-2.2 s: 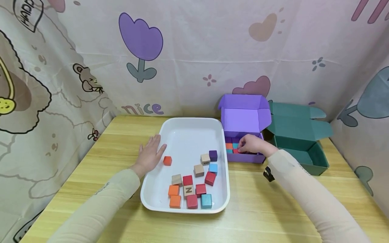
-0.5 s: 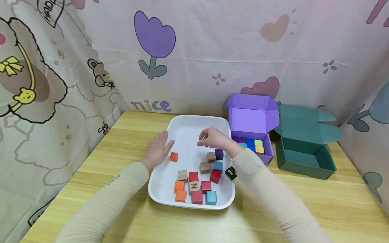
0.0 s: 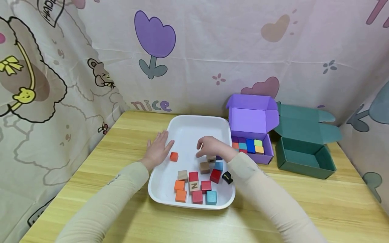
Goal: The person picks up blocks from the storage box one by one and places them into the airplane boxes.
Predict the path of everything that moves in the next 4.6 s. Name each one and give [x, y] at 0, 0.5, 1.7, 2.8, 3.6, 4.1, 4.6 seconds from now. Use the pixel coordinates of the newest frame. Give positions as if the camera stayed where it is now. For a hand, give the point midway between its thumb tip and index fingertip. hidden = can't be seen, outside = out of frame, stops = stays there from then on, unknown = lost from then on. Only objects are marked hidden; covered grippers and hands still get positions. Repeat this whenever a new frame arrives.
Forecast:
tan wooden cube: [205, 167] [204, 168] [203, 148] [247, 142] [253, 150] stops
right hand: [192, 154] [199, 168] [200, 150] [245, 143] [252, 151] stops

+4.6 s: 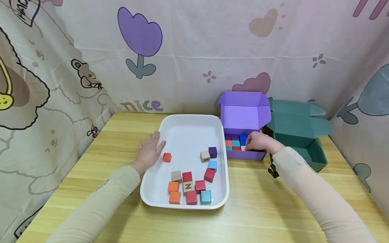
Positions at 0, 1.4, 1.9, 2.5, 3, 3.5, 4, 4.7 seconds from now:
pale wooden cube: [176, 176] [176, 176] [176, 176] [173, 176] [175, 167] [188, 147] [204, 135] [232, 134]
right hand: [243, 149] [193, 142] [167, 174] [171, 181] [169, 170] [184, 150] [202, 136] [230, 134]

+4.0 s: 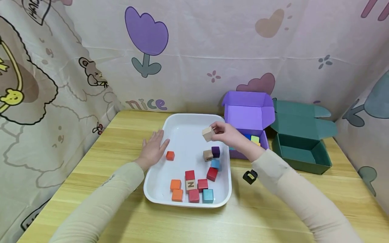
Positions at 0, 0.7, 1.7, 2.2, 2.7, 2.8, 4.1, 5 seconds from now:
pale wooden cube: [208, 134] [236, 133] [260, 144] [257, 147] [257, 148] [258, 148] hidden hidden
right hand: [206, 134] [234, 133] [256, 144] [257, 149] [259, 151] [261, 152] [258, 148] [254, 148]

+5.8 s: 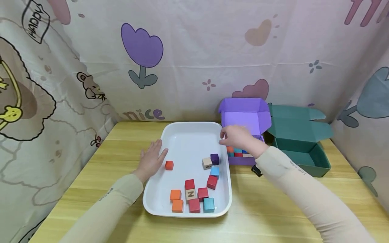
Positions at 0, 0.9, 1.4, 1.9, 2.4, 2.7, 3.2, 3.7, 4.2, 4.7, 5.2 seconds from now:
wooden cube with printed mark: [207, 163] [207, 163] [205, 164] [207, 151] [223, 140] [233, 139] [261, 135] [284, 139] [284, 145] [281, 147] [279, 149]
right hand: [218, 143] [201, 163] [202, 167] [203, 153] [220, 142] [230, 140] [257, 136] [281, 140] [282, 147] [279, 148] [278, 149]

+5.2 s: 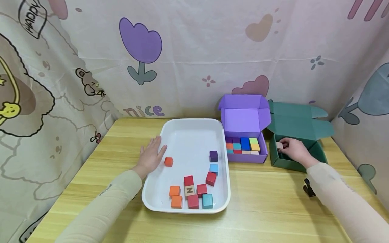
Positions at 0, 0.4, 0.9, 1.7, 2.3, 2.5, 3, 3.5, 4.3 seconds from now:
dark purple cube: [214, 156] [214, 156] [214, 156] [214, 156] [214, 156] [214, 156] [212, 157] [207, 150] [215, 142]
right hand: [278, 147] [279, 148] [279, 144] [242, 131] [208, 150] [208, 154] [211, 158] [204, 153] [210, 145]

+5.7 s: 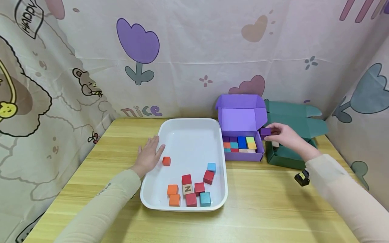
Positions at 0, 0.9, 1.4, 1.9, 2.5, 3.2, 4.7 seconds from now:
dark purple cube: [266, 133] [286, 143] [284, 146] stops
right hand: [261, 135] [285, 144] [284, 146] [283, 147] [282, 132] [224, 113] [208, 170]

